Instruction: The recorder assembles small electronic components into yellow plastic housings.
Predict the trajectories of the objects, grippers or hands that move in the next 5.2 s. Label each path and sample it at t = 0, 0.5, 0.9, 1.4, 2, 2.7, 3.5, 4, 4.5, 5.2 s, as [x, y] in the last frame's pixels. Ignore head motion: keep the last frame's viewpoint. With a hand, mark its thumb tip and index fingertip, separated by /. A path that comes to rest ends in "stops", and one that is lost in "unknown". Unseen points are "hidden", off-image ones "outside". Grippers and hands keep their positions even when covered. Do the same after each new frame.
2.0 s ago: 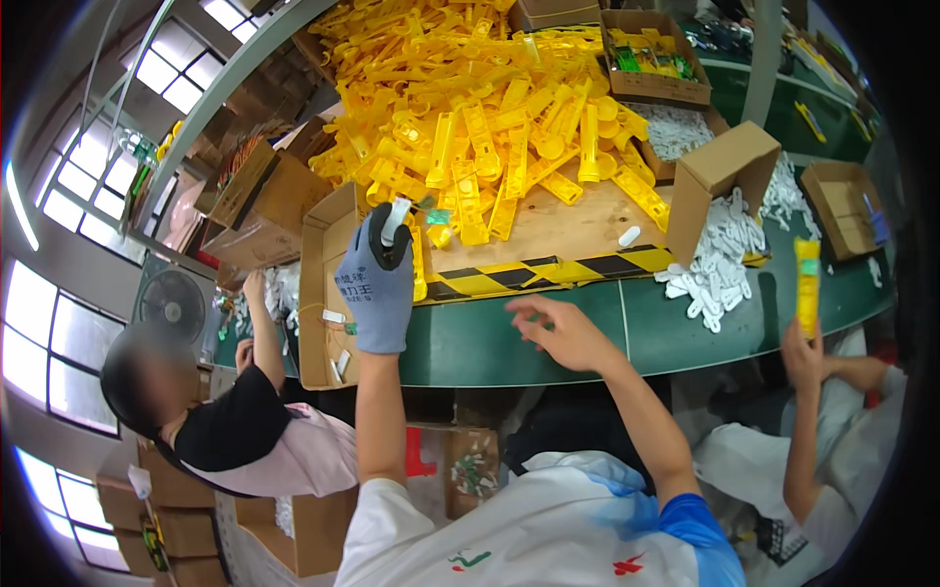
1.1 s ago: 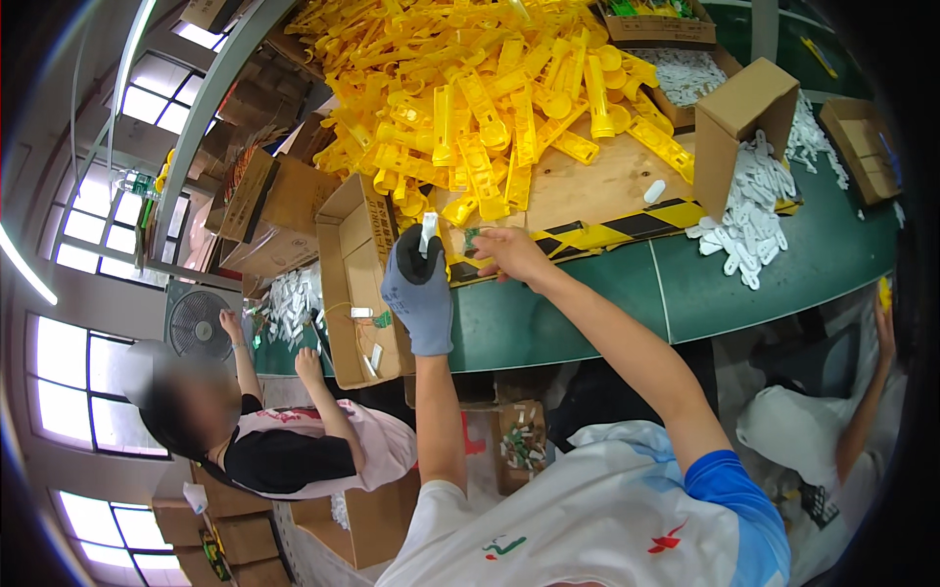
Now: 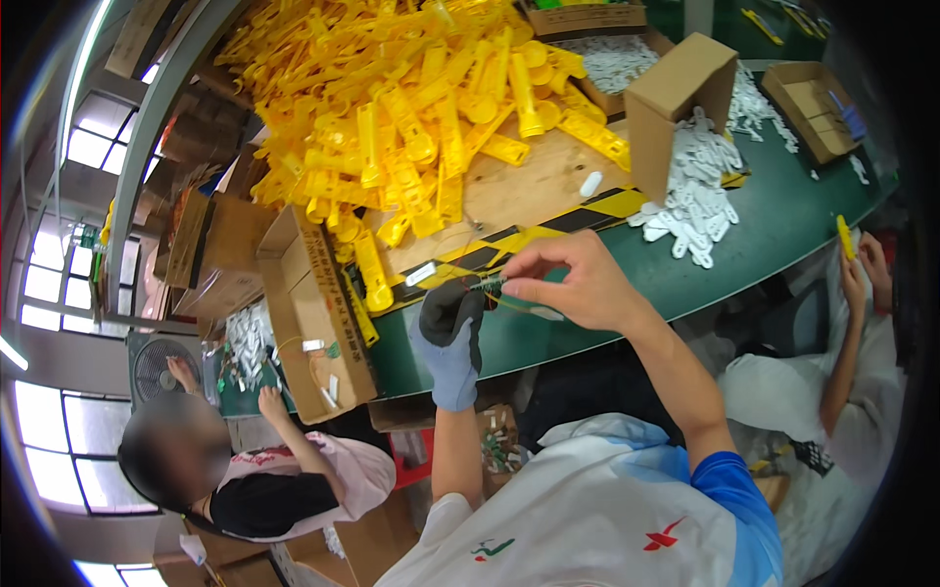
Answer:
green circuit board with wired battery: [491, 288] [591, 331] [631, 326] [610, 346] [553, 286] [572, 246] [582, 246] [584, 246] [571, 248] [572, 249]
yellow plastic housing: [524, 95] [524, 95] [513, 87] [504, 179] [548, 249] [553, 259] [550, 259] [551, 259] [550, 264] [539, 265]
left hand: [473, 300]/[462, 291] [579, 350]/[577, 328] [536, 139]/[518, 102] [451, 179]/[447, 161] [540, 233]/[561, 215] [552, 248]/[575, 238] [550, 246]/[576, 239] [552, 251]/[571, 239] [556, 259]/[565, 245] [549, 244]/[564, 248]
right hand: [517, 293]/[511, 277] [616, 332]/[612, 321] [645, 331]/[649, 324] [628, 343]/[627, 335] [568, 292]/[566, 280] [584, 250]/[582, 238] [592, 247]/[592, 237] [593, 249]/[594, 238] [579, 250]/[584, 255] [578, 252]/[585, 259]

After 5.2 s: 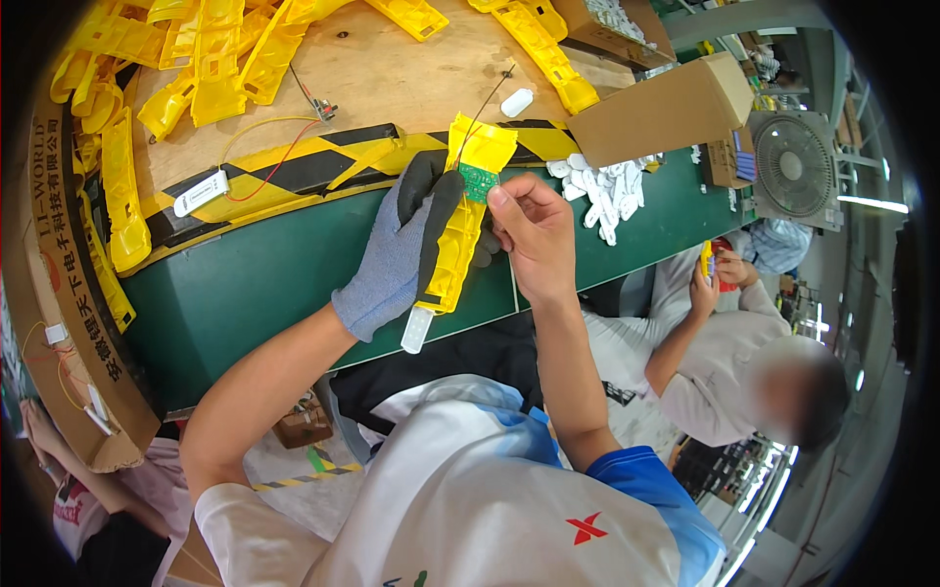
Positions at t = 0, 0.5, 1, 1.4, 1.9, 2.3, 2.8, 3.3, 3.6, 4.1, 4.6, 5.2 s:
green circuit board with wired battery: [477, 183] [469, 185] [471, 186] [481, 189] [471, 186] [467, 188] [479, 196] [484, 194] [480, 191] [483, 197] [627, 194] [684, 197]
green circuit board with wired battery: [323, 110] [323, 110] [323, 110] [323, 110] [323, 110] [323, 110] [323, 110] [323, 110] [323, 110] [323, 110] [323, 110] [390, 171]
yellow plastic housing: [464, 214] [463, 216] [466, 219] [472, 222] [463, 220] [462, 220] [475, 222] [487, 221] [481, 219] [480, 225] [538, 300] [681, 204]
white oval plastic piece: hidden hidden [550, 214] [522, 247] [498, 223] [489, 198] [483, 202] [475, 205] [475, 200] [477, 201] hidden hidden
left hand: [460, 173]/[467, 179] [470, 188]/[460, 186] [467, 187]/[455, 184] [471, 189]/[464, 178] [465, 183]/[455, 172] [463, 195]/[443, 152] [464, 202]/[470, 148] [452, 205]/[454, 167] [458, 206]/[449, 181] [463, 208]/[459, 186] [501, 337]/[496, 237] [307, 144]/[309, 100]
right hand: [490, 193]/[493, 204] [485, 200]/[489, 209] [546, 247]/[548, 214] [532, 257]/[532, 244] [493, 224]/[487, 229] [468, 221]/[477, 180] [468, 229]/[477, 175] [465, 235]/[477, 181] [469, 226]/[478, 180] [472, 223]/[479, 183] [494, 346]/[507, 240] [668, 220]/[688, 211]

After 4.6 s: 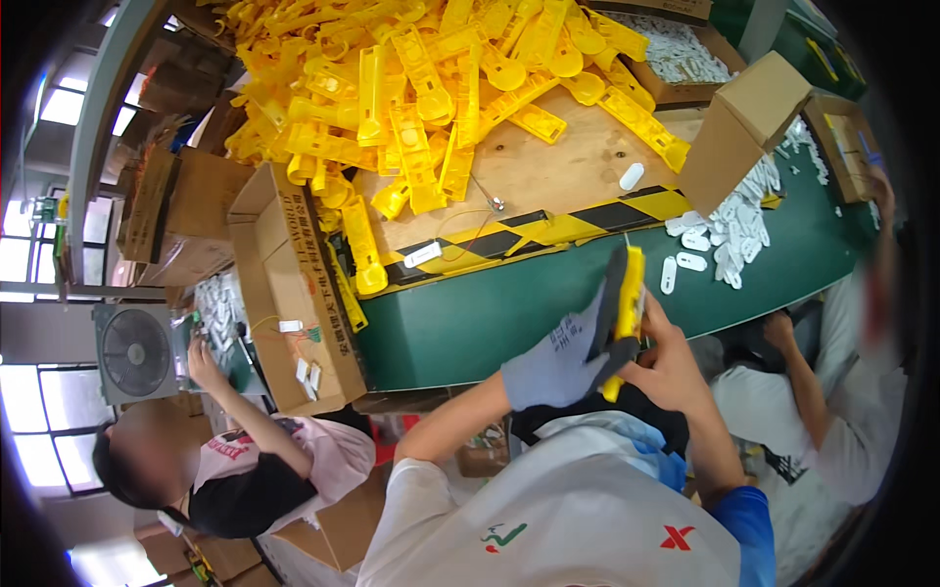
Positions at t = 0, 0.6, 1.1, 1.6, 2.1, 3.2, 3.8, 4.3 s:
green circuit board with wired battery: [726, 230] [808, 221] [853, 257] hidden hidden hidden hidden hidden
green circuit board with wired battery: [495, 205] [531, 242] [574, 291] [598, 316] [576, 291] [617, 280] [594, 250] [579, 312]
yellow plastic housing: [626, 320] [806, 229] [853, 267] hidden hidden hidden hidden hidden
left hand: [615, 356]/[616, 281] [485, 223]/[481, 195] [544, 296]/[540, 281] [546, 323]/[534, 263] [542, 312]/[555, 277] [509, 335]/[544, 334] [562, 364]/[562, 332] [563, 326]/[556, 308]
right hand: [617, 368]/[634, 285] [800, 251]/[818, 236] [694, 305]/[702, 262] [605, 335]/[606, 322] [612, 305]/[617, 279] [653, 296]/[654, 284] [622, 260]/[616, 250] [599, 321]/[595, 311]

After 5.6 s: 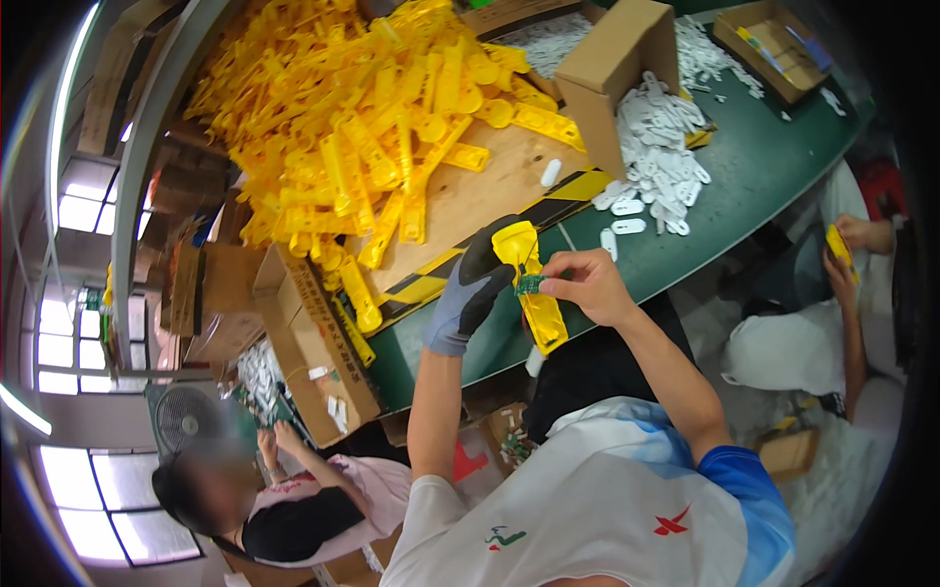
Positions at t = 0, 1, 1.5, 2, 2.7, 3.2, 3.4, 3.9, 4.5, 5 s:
green circuit board with wired battery: [529, 285] [540, 247] [533, 247] [528, 245] [514, 245] [531, 248] [532, 247] [529, 246] [534, 249] [537, 249]
yellow plastic housing: [530, 288] [548, 269] [541, 267] [537, 268] [523, 270] [539, 271] [545, 269] stops
white oval plastic piece: [629, 226] [629, 226] [629, 226] [629, 226] [623, 227] [555, 253] stops
left hand: [514, 269]/[511, 222] [515, 233]/[528, 237] [524, 247]/[530, 241] [517, 243]/[525, 240] [516, 242]/[521, 237] [520, 242]/[526, 229] [520, 242]/[525, 230] [518, 241]/[521, 225] [521, 245]/[526, 232] [529, 253]/[520, 230]
right hand: [543, 290]/[540, 282] [551, 248]/[549, 241] [543, 245]/[551, 245] [543, 245]/[546, 249] [632, 239]/[632, 229] [559, 253]/[563, 249] [553, 258]/[555, 254] [553, 264]/[554, 254] [549, 256]/[548, 243] [545, 257]/[551, 252]

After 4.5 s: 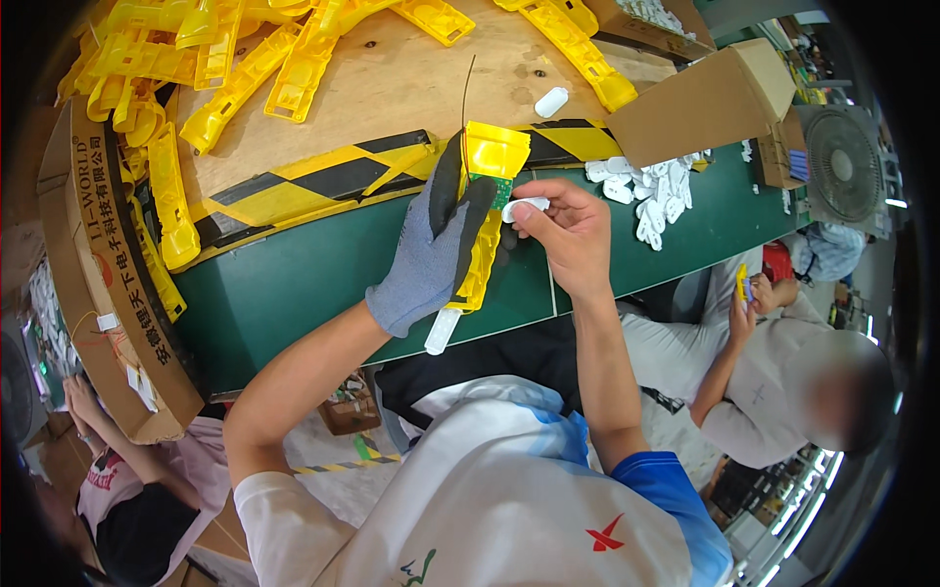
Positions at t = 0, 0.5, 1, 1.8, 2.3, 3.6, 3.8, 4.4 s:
green circuit board with wired battery: [493, 191] [495, 193] [492, 189] [464, 207] [485, 214] [519, 206] [529, 205] [761, 297]
yellow plastic housing: [483, 217] [485, 222] [485, 219] [460, 231] [483, 241] [505, 230] [513, 231] [744, 295]
white oval plastic piece: [524, 208] [517, 212] [510, 205] [514, 190] [504, 201] [496, 194] [502, 193] hidden
left hand: [486, 182]/[480, 157] [479, 192]/[463, 149] [480, 185]/[458, 142] [492, 199]/[455, 133] [483, 198]/[457, 132] [474, 200]/[476, 183] [476, 197]/[483, 180] [563, 324]/[559, 228]
right hand: [512, 210]/[512, 189] [506, 209]/[512, 203] [522, 204]/[512, 181] [509, 219]/[509, 185] [493, 228]/[493, 181] [489, 219]/[496, 178] [497, 222]/[507, 180] [636, 292]/[687, 234]

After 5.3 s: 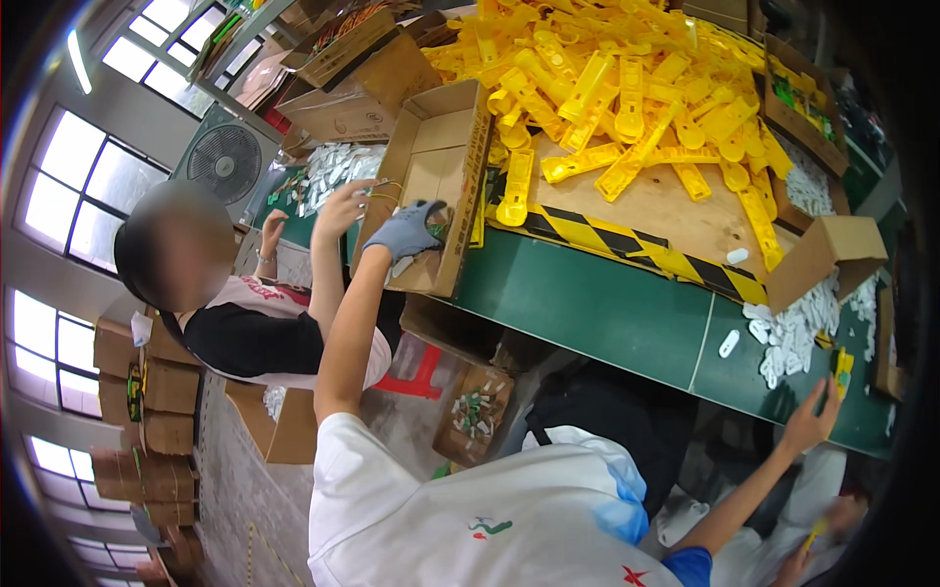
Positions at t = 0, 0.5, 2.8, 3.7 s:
bunch of wired circuit boards: [429, 235] [410, 200] [648, 275] [648, 275]
bunch of wired circuit boards: hidden hidden [358, 202] [603, 256]
left hand: [439, 238]/[439, 201] [403, 180]/[401, 165] [352, 205]/[353, 198] [587, 212]/[586, 185]
right hand: [825, 384]/[834, 377] [792, 388]/[796, 382] [792, 387]/[797, 383] [787, 378]/[790, 373]

